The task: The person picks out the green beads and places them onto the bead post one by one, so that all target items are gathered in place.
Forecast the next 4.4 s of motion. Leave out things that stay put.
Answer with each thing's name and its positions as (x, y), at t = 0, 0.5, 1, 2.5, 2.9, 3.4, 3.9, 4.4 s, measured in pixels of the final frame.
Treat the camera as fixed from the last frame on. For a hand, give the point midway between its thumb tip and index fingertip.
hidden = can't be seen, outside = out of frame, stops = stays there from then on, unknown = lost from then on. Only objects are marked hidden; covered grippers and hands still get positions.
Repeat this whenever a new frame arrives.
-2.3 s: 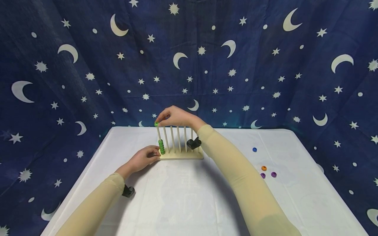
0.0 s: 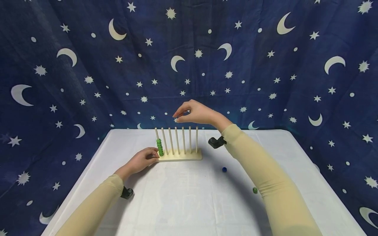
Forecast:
right hand: (176, 120) (189, 122) (201, 124) (239, 153) (249, 162) (258, 177) (260, 188) (259, 190)

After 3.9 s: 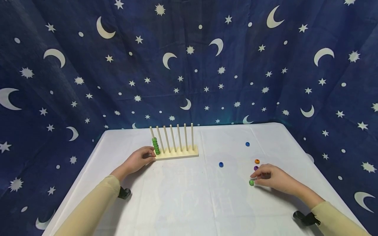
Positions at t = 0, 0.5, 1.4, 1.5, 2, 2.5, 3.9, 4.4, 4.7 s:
green bead: (252, 182) (251, 183) (255, 183) (255, 183) (255, 184) (255, 184) (254, 184) (251, 167) (243, 151)
right hand: (255, 181) (254, 183) (257, 184) (257, 184) (257, 184) (257, 184) (257, 185) (254, 169) (245, 152)

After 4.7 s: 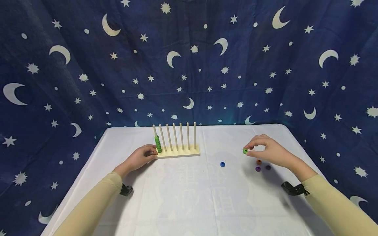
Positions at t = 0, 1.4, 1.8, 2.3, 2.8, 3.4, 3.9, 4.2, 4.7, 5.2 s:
green bead: (246, 151) (207, 115) (197, 112) (185, 110) (177, 111) (168, 112) (160, 116) (157, 118) (153, 122) (152, 123)
right hand: (247, 152) (208, 116) (198, 112) (186, 110) (178, 111) (168, 112) (161, 116) (158, 118) (154, 123) (153, 124)

